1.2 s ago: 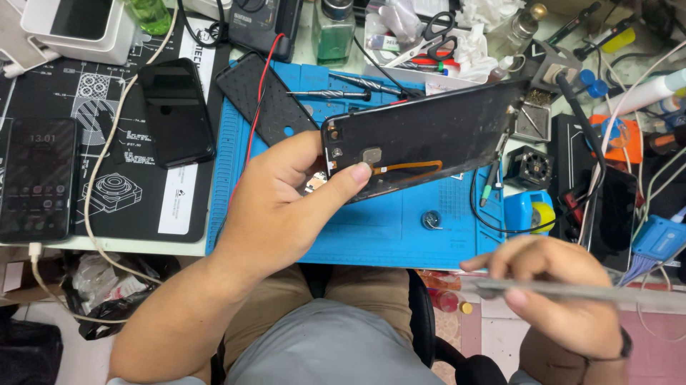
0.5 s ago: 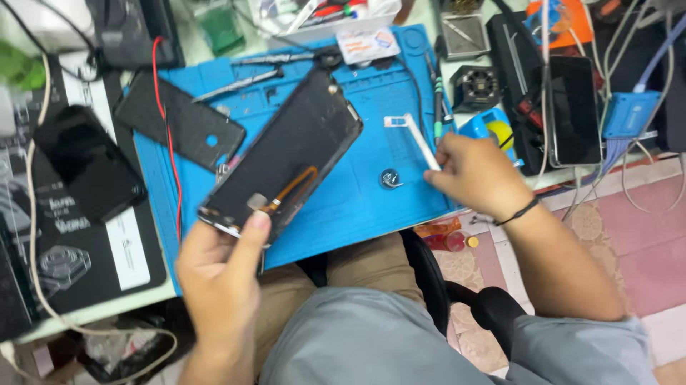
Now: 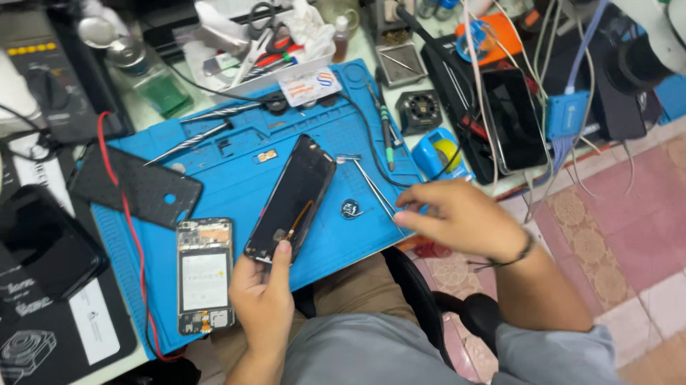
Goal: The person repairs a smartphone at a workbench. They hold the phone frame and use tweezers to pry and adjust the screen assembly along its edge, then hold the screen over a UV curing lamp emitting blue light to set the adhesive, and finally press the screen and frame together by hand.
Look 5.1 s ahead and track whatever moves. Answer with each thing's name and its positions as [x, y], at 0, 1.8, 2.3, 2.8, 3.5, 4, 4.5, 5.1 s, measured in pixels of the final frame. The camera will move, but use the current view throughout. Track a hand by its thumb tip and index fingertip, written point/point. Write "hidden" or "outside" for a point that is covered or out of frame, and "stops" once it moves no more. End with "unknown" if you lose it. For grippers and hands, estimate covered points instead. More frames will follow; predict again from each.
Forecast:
black phone back cover with orange flex cable: [292, 200] [285, 219] [282, 220] [259, 220] [273, 222] [283, 210] [304, 202] [299, 200]
left hand: [284, 248]/[275, 233] [274, 264]/[261, 242] [274, 267]/[260, 248] [253, 268]/[242, 245] [265, 267]/[256, 254] [278, 254]/[266, 237] [298, 244]/[291, 229] [294, 243]/[288, 228]

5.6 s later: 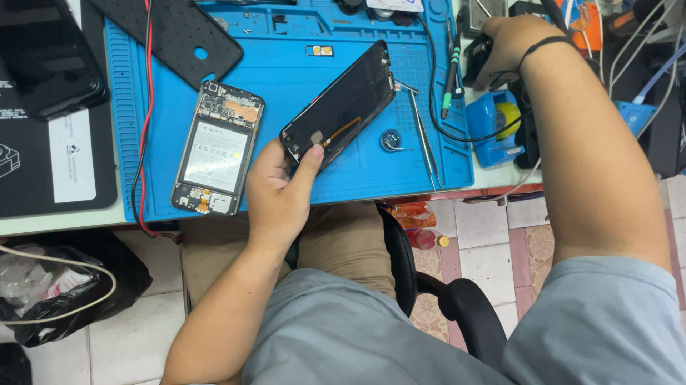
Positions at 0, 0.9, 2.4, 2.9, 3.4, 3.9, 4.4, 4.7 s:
black phone back cover with orange flex cable: [340, 105] [327, 111] [336, 113] stops
small black cube UV lamp with fan: [478, 60] hidden [477, 47] [413, 137] [364, 148] [362, 150] [369, 153] [367, 152]
small round wire spool: [390, 140] [443, 79] hidden hidden hidden hidden hidden hidden
right hand: [485, 92]/[486, 33] [426, 93]/[436, 68] [462, 75]/[494, 30] [407, 171]/[413, 106] [349, 181]/[377, 117] [342, 182]/[380, 124] stops

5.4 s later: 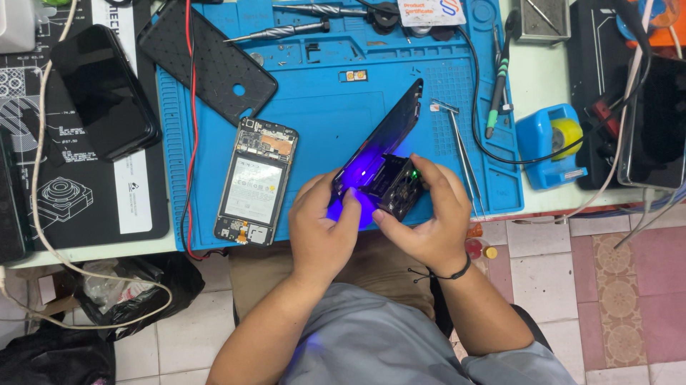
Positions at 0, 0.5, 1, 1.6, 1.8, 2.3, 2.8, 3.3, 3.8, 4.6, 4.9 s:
black phone back cover with orange flex cable: [381, 137] [377, 144] [370, 147] [371, 148] [370, 148] [365, 147] [362, 145] [354, 143] [353, 142] [360, 142] [364, 143]
small black cube UV lamp with fan: [396, 186] [387, 187] [383, 186] [381, 186] [379, 187] [377, 186] [376, 185] [373, 184] [372, 183] [376, 185] [379, 185]
left hand: [350, 190]/[349, 168] [351, 194]/[348, 172] [351, 191]/[348, 169] [350, 194]/[346, 168] [349, 194]/[345, 169] [345, 194]/[340, 169] [342, 191]/[337, 166] [337, 188]/[332, 164] [335, 187]/[330, 162] [340, 189]/[335, 164] [343, 191]/[338, 165]
right hand: [377, 211]/[415, 157] [372, 210]/[408, 159] [367, 208]/[400, 158] [367, 207]/[398, 158] [366, 207]/[397, 157] [362, 208]/[393, 157] [361, 206]/[392, 155] [357, 204]/[388, 154] [357, 205]/[387, 153] [361, 205]/[391, 155] [363, 205]/[392, 156]

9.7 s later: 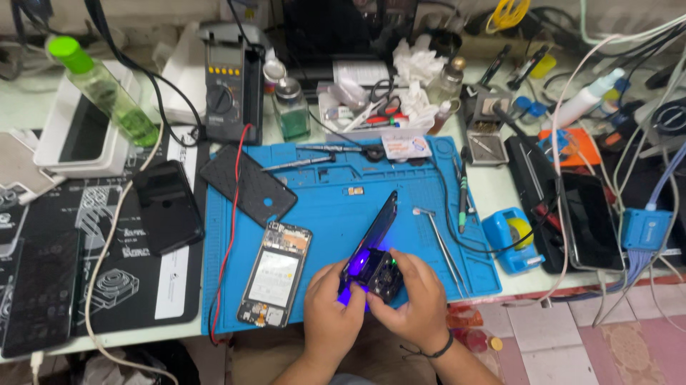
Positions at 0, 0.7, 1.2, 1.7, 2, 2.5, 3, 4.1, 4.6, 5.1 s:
black phone back cover with orange flex cable: [370, 237] [377, 230] [403, 240] [409, 243] [408, 241] [408, 241] [408, 240] hidden [403, 238] [403, 238]
small black cube UV lamp with fan: [383, 275] [384, 272] [401, 282] [407, 284] [408, 284] [409, 284] [410, 282] [405, 282] stops
left hand: [356, 281]/[353, 259] [359, 281]/[353, 257] [367, 289]/[364, 271] [378, 297]/[367, 275] stops
right hand: [369, 292]/[394, 249] [380, 294]/[406, 251] [399, 302]/[428, 261] [407, 304]/[433, 267] [405, 305]/[436, 268] [404, 304]/[436, 266] [405, 301]/[437, 265] [403, 301]/[433, 267] stops

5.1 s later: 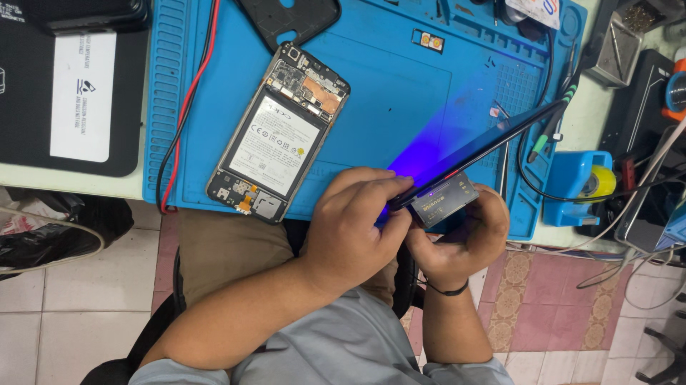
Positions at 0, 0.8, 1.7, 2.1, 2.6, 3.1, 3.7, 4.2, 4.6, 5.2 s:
black phone back cover with orange flex cable: [477, 152] [474, 150] [473, 150] [471, 147] [422, 107] [267, 132] [95, 207] [78, 226] [100, 236] [250, 204]
small black cube UV lamp with fan: [444, 201] [441, 199] [441, 198] [438, 199] [596, 103] [584, 97] [574, 112] stops
open phone body with white battery: [278, 133] [278, 133] [278, 133] [278, 133] [278, 133] [278, 133] [278, 133] [273, 128] [287, 125] [410, 155]
left hand: [400, 207]/[403, 183] [398, 204]/[402, 181] [399, 204]/[403, 181] [396, 201]/[401, 180] [382, 179]/[372, 149] [198, 183]/[206, 142] outside outside outside [203, 157]/[208, 128]
right hand: [413, 214]/[474, 191] [408, 210]/[473, 188] [412, 210]/[476, 189] [412, 213]/[470, 187] [559, 130]/[626, 108] [556, 99]/[601, 94] [284, 206]/[307, 160] [259, 132]/[347, 40] [278, 113]/[347, 33] [418, 148]/[454, 85]

